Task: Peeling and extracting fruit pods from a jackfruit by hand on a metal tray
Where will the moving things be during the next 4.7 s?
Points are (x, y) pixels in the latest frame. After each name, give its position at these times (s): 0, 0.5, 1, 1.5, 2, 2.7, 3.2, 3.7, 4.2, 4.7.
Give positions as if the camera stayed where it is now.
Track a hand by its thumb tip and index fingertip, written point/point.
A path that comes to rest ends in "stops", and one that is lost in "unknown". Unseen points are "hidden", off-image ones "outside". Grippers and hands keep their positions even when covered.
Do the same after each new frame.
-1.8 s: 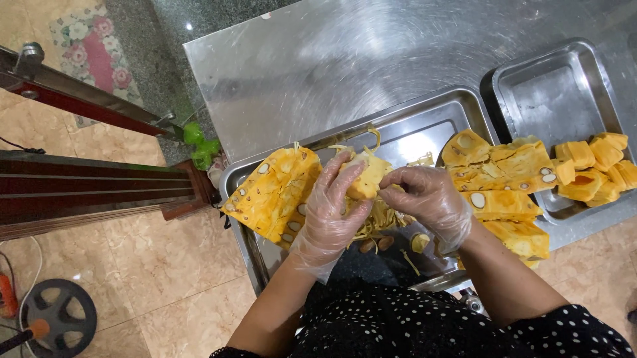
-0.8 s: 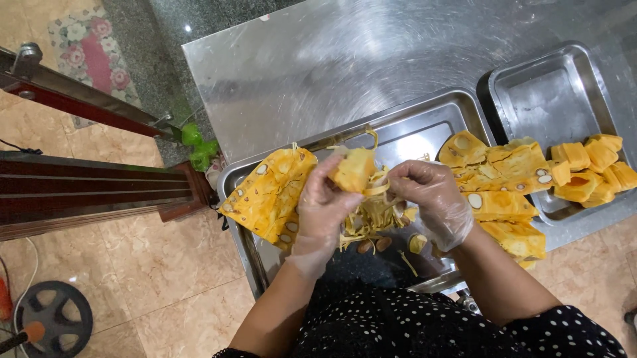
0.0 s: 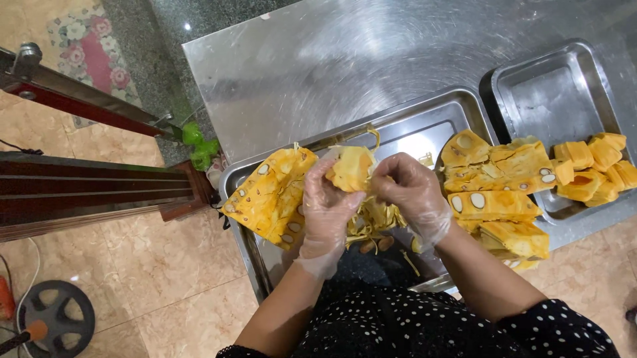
large yellow jackfruit pod: (351, 169) (347, 165) (357, 173) (366, 178) (361, 180) (321, 190) (329, 209) (371, 191) (393, 183) (478, 190)
left hand: (366, 194)/(331, 160) (344, 179)/(331, 148) (372, 200)/(337, 152) (374, 198)/(340, 159) (370, 198)/(317, 156) (300, 173)/(347, 168) (317, 185)/(374, 154) (353, 169)/(371, 158) (368, 173)/(380, 158) (385, 166)/(413, 183)
right hand: (369, 185)/(377, 177) (381, 181)/(384, 173) (383, 177)/(382, 171) (385, 188)/(387, 181) (392, 192)/(383, 179) (410, 184)/(398, 163) (417, 187)/(415, 153) (432, 202)/(427, 190) (398, 221)/(421, 155) (494, 193)/(455, 161)

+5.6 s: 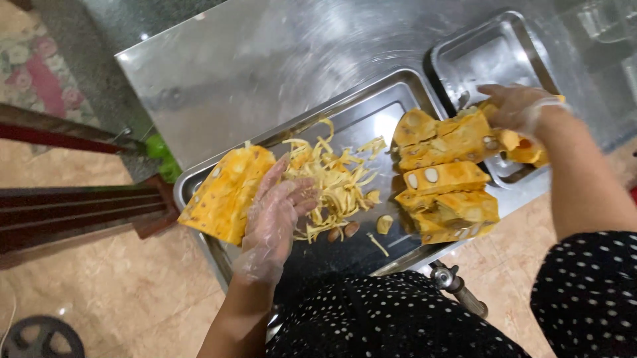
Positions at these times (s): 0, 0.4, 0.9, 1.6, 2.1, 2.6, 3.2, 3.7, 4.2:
small yellow jackfruit pod: hidden hidden hidden (328, 174) (330, 183) (309, 183) stops
small yellow jackfruit scrap: hidden hidden hidden hidden (316, 162) (313, 131) stops
left hand: (292, 184)/(286, 159) (212, 190)/(227, 174) (265, 209)/(256, 181) (272, 212)/(249, 185) (296, 191)/(293, 162) (311, 191)/(302, 158) (328, 196)/(307, 160) (328, 195)/(304, 159) (328, 193)/(300, 157)
right hand: (493, 119)/(479, 86) (467, 98)/(465, 87) (333, 228)/(306, 198) (337, 177)/(322, 164) (339, 182)/(325, 156) (339, 177)/(342, 174) (318, 183)/(323, 174) (320, 180)/(327, 176) (326, 183)/(331, 178)

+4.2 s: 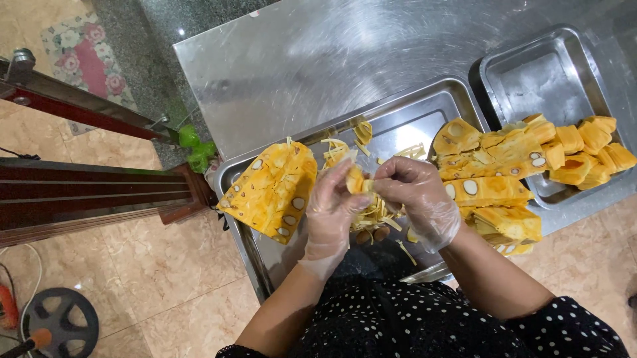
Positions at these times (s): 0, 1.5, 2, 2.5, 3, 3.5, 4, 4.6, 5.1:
small yellow jackfruit pod: (355, 180) (351, 173) (359, 177) (355, 176) (336, 171) (349, 177) (350, 178) (356, 180) (364, 180)
left hand: (372, 195)/(348, 157) (364, 191)/(349, 153) (364, 193)/(352, 155) (352, 179)/(351, 150) (323, 163)/(332, 150) (340, 171)/(343, 155) (343, 174)/(346, 157) (349, 175)/(353, 160) (374, 191)/(358, 164)
right hand: (369, 185)/(375, 180) (361, 182)/(362, 182) (364, 183)/(368, 186) (373, 187)/(374, 185) (390, 195)/(390, 190) (362, 192)/(365, 179) (359, 194)/(364, 182) (363, 195)/(367, 188) (369, 193)/(374, 189)

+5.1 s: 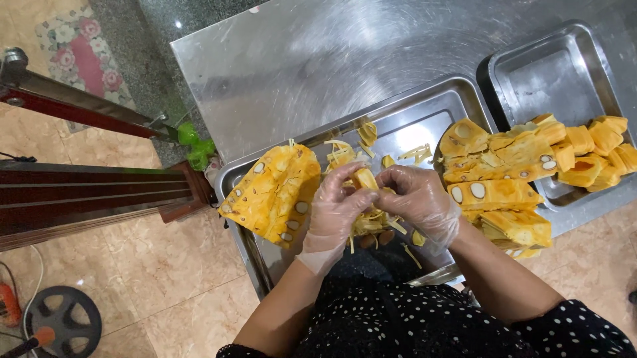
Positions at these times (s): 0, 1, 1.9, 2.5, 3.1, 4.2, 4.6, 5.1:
small yellow jackfruit pod: (364, 181) (357, 181) (357, 183) (359, 184) (359, 185) (361, 193) (362, 195) (368, 185)
left hand: (375, 193)/(358, 164) (356, 187)/(353, 162) (361, 191)/(355, 160) (363, 193)/(359, 162) (363, 194)/(354, 157) (365, 199)/(355, 162) (362, 207)/(347, 150) (368, 199)/(332, 149)
right hand: (370, 195)/(375, 190) (374, 184)/(374, 181) (379, 185)/(372, 182) (380, 190)/(374, 189) (384, 192)/(380, 190) (386, 196)/(387, 194) (400, 189)/(404, 188) (393, 193)/(402, 195)

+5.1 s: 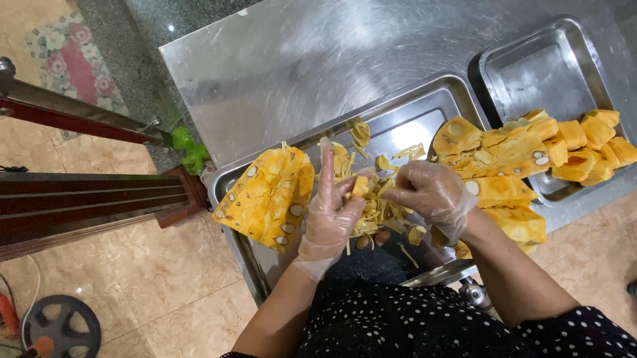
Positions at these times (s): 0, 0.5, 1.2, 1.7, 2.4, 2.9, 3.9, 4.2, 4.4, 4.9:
small yellow jackfruit pod: (360, 186) (366, 183) (584, 123) (597, 123) stops
long jackfruit strip with seeds: (493, 152) (493, 152) (493, 152) (493, 152) (493, 152) (493, 152) (485, 153) (488, 156) (489, 155) (499, 141)
left hand: (362, 200)/(324, 150) (366, 198)/(331, 154) (358, 195)/(365, 202) (353, 205)/(360, 200) (351, 197)/(355, 171) (361, 189)/(380, 177) (378, 212)/(376, 185) (379, 214)/(380, 192) (412, 205)/(400, 176) (487, 163)/(489, 96)
right hand: (386, 193)/(396, 194) (385, 189)/(384, 175) (586, 141)/(609, 121) (607, 147)/(609, 117) (374, 201)/(374, 182) (406, 179)/(403, 174) (448, 148)/(435, 114) (458, 162)/(442, 115) (476, 164)/(450, 103) (488, 160)/(499, 81)

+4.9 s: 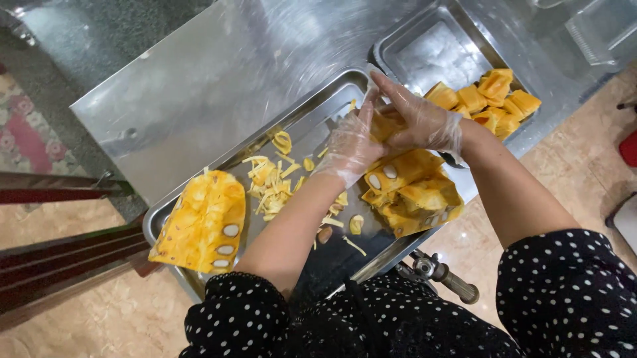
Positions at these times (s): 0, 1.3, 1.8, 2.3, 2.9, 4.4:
long jackfruit strip with seeds: (390, 124) (388, 135) (381, 137) (384, 136) (374, 129) (364, 144)
jackfruit pod with pale fibers: hidden hidden hidden hidden (352, 158) (330, 155)
left hand: (395, 145)/(378, 84) (371, 136)/(361, 121) (356, 143)/(341, 122) (366, 154)/(351, 124) (359, 165)/(346, 141) (337, 171)/(325, 144)

